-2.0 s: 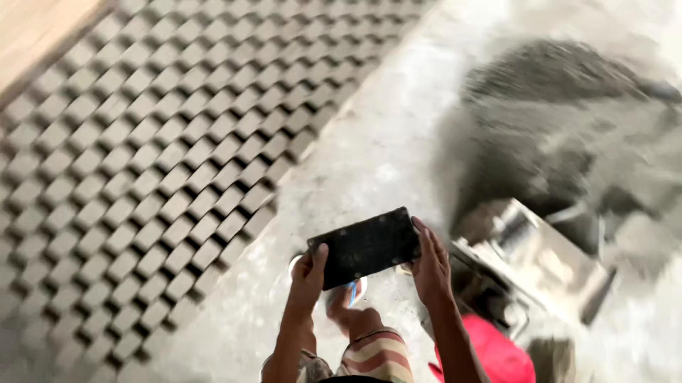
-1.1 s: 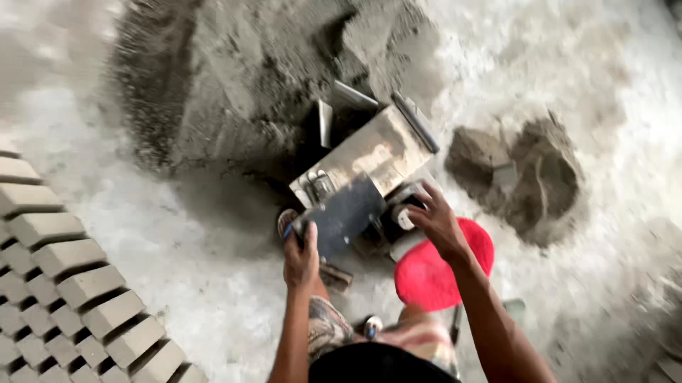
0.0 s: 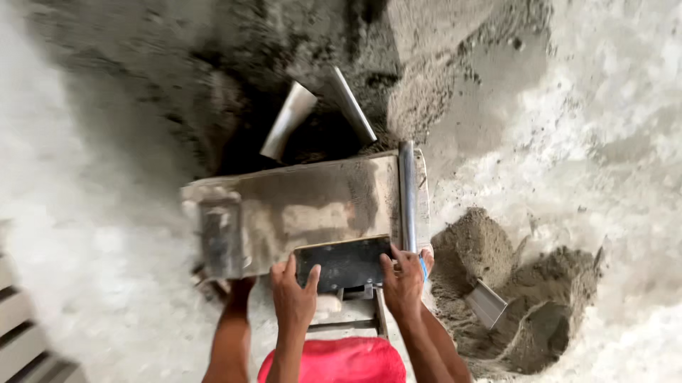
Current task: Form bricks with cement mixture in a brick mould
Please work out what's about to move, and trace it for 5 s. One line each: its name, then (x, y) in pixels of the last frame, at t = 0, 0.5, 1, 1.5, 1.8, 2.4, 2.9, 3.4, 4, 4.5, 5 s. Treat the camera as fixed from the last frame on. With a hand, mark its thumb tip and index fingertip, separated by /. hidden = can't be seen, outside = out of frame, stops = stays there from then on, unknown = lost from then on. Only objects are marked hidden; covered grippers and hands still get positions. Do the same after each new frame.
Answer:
black rectangular base plate: (343, 265) (332, 174) (324, 220) (324, 220) (324, 220) (324, 220) (324, 220) (324, 220) hidden hidden hidden
metal brick mould with handles: (335, 279) (335, 279) (335, 279) (335, 279) (335, 279) (339, 271) (333, 302) (328, 207) stops
stained metal scraper plate: (288, 120) (288, 120) (288, 120) (288, 120) (288, 120) (288, 120) (288, 120) (288, 120) (288, 120) (274, 66) (298, 4)
grey metal scraper plate: (353, 105) (353, 105) (353, 105) (353, 105) (353, 105) (353, 105) (353, 105) (353, 105) (353, 105) (383, 36) outside
left hand: (316, 268)/(292, 254) (316, 177)/(286, 160) (274, 226)/(273, 215) (303, 269)/(303, 270) (311, 280)/(313, 272) (287, 269)/(288, 264) (243, 289)/(255, 306) (242, 210)/(255, 218) (237, 198)/(240, 197) (263, 77)/(258, 73) (292, 28)/(287, 36)
right hand: (384, 257)/(391, 246) (366, 166)/(369, 165) (375, 218)/(372, 214) (352, 267)/(352, 248) (368, 284)/(371, 289) (393, 266)/(392, 262) (411, 286)/(401, 294) (405, 191)/(395, 192) (408, 194)/(407, 192) (383, 46)/(385, 43) (344, 7)/(350, 8)

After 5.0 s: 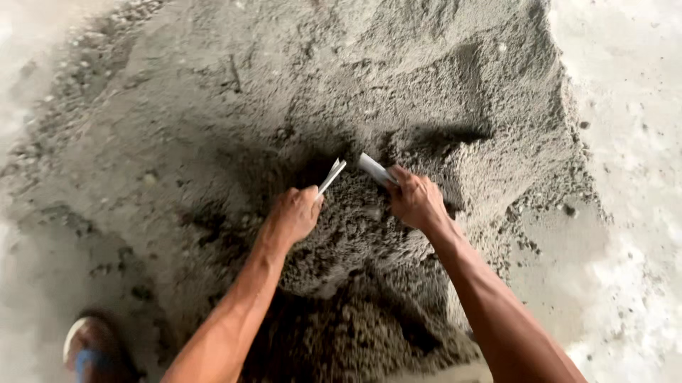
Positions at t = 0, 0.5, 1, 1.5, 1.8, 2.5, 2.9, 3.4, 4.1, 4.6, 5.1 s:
stained metal scraper plate: (329, 179) (267, 290) (269, 291) outside outside outside outside outside outside (249, 382) outside
grey metal scraper plate: (378, 172) (408, 271) (402, 254) outside outside outside outside outside outside (431, 371) outside
left hand: (318, 203)/(311, 211) (262, 321)/(262, 317) (277, 333)/(268, 310) outside outside outside outside outside outside outside/(238, 365) outside
right hand: (384, 183)/(389, 183) (417, 292)/(413, 295) (403, 288)/(400, 267) outside outside outside outside outside outside outside/(444, 357) outside

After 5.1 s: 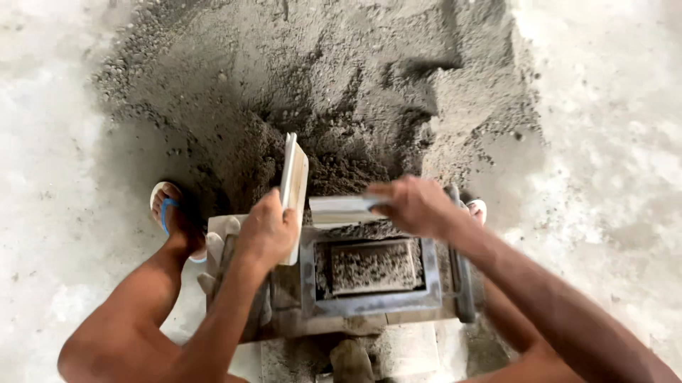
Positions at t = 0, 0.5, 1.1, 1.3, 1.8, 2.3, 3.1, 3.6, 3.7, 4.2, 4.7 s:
stained metal scraper plate: (293, 188) (348, 245) (396, 249) (261, 251) (328, 145) (338, 165) stops
grey metal scraper plate: (350, 210) (390, 235) (381, 293) (491, 284) (401, 141) (390, 156) stops
wooden press block with handle: hidden hidden hidden hidden hidden (203, 369) (203, 369) (172, 363) (127, 366) (345, 262) (374, 254)
steel pipe: (461, 259) (461, 259) (461, 259) (461, 259) (461, 259) (461, 259) (461, 259) (461, 259) (461, 259) (461, 259) (464, 244)
left hand: (293, 215)/(285, 204) (356, 292)/(343, 269) (356, 267)/(385, 243) (251, 290)/(251, 295) (317, 162)/(311, 155) (292, 225)/(291, 230) (129, 326)/(120, 317) (171, 368)/(143, 370) (116, 381)/(98, 368) (372, 279)/(354, 238) (417, 278)/(402, 238)
right hand: (371, 212)/(353, 195) (407, 285)/(400, 249) (420, 302)/(414, 300) (494, 301)/(496, 305) (411, 152)/(419, 123) (446, 240)/(442, 245) (72, 315)/(81, 317) (83, 354)/(83, 350) (81, 341)/(38, 314) (461, 229)/(472, 217) (445, 231)/(462, 230)

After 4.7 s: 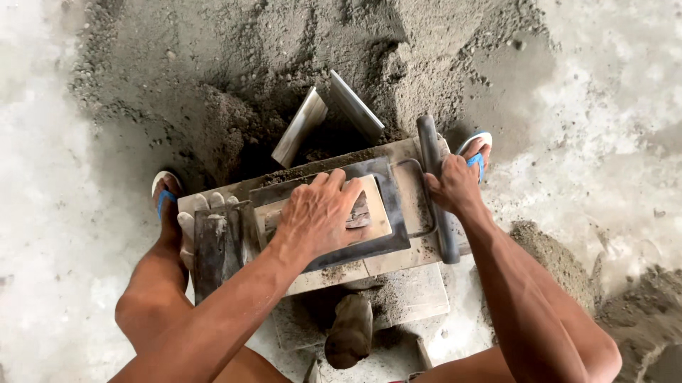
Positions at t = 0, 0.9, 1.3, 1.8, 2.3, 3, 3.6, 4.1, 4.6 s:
wooden press block with handle: (325, 218) (314, 229) (318, 223) (316, 224) (320, 227) (103, 296) outside outside hidden
steel pipe: (438, 189) (356, 279) (330, 299) (349, 294) (408, 193) (401, 191) stops
left hand: (371, 236)/(349, 197) (299, 266)/(282, 206) (304, 261)/(284, 201) (304, 262)/(280, 201) (341, 245)/(325, 206) (161, 286)/(120, 241) outside/(154, 382) (283, 214)/(272, 183) (393, 259)/(404, 227)
right hand: (424, 179)/(445, 174) (336, 239)/(359, 248) (357, 272)/(324, 303) (325, 263)/(335, 293) (409, 205)/(421, 206) (163, 289)/(107, 252) outside/(131, 377) (350, 207)/(355, 181) (505, 244)/(493, 226)

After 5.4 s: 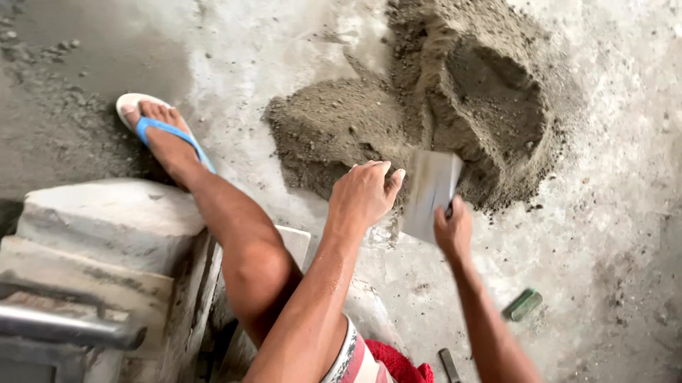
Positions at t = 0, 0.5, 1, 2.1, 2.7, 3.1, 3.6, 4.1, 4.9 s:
wide silver scraper with rolled edge: (432, 196) (398, 209) (416, 180) outside outside (19, 332) outside outside outside
left hand: (399, 175)/(388, 171) (388, 167)/(382, 169) (302, 157)/(307, 127) outside outside outside outside outside outside
right hand: (439, 208)/(444, 208) (379, 207)/(381, 207) (402, 194)/(417, 195) outside outside (16, 341)/(27, 304) outside outside outside

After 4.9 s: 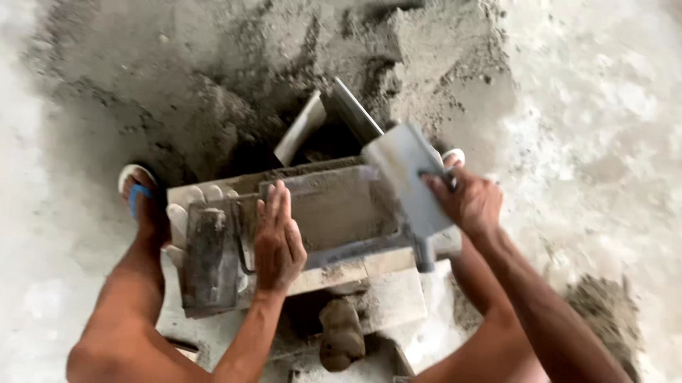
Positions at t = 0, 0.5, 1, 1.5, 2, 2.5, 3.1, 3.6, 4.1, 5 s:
wide silver scraper with rolled edge: (411, 179) (358, 214) (328, 229) (388, 173) (403, 206) (316, 230) (613, 355) hidden hidden hidden
steel pipe: (420, 239) (420, 239) (420, 239) (420, 239) (420, 239) (420, 239) (420, 239) (420, 239) (420, 239) (415, 208)
dark rectangular tamper plate: (211, 254) (211, 254) (211, 254) (211, 254) (211, 254) (211, 254) (211, 254) (211, 254) (211, 254) (314, 225)
left hand: (291, 222)/(288, 191) (272, 226)/(272, 192) (226, 248)/(225, 210) (295, 216)/(292, 186) (295, 215)/(287, 187) (204, 209)/(240, 166) outside (645, 303)/(653, 274) (193, 243)/(211, 197) (337, 245)/(315, 218)
right hand: (426, 182)/(444, 185) (359, 225)/(378, 221) (330, 238)/(357, 216) (428, 194)/(449, 186) (419, 225)/(421, 204) (333, 247)/(336, 237) (598, 373)/(626, 362) (611, 290)/(606, 266) (296, 251)/(282, 227) (434, 227)/(431, 227)

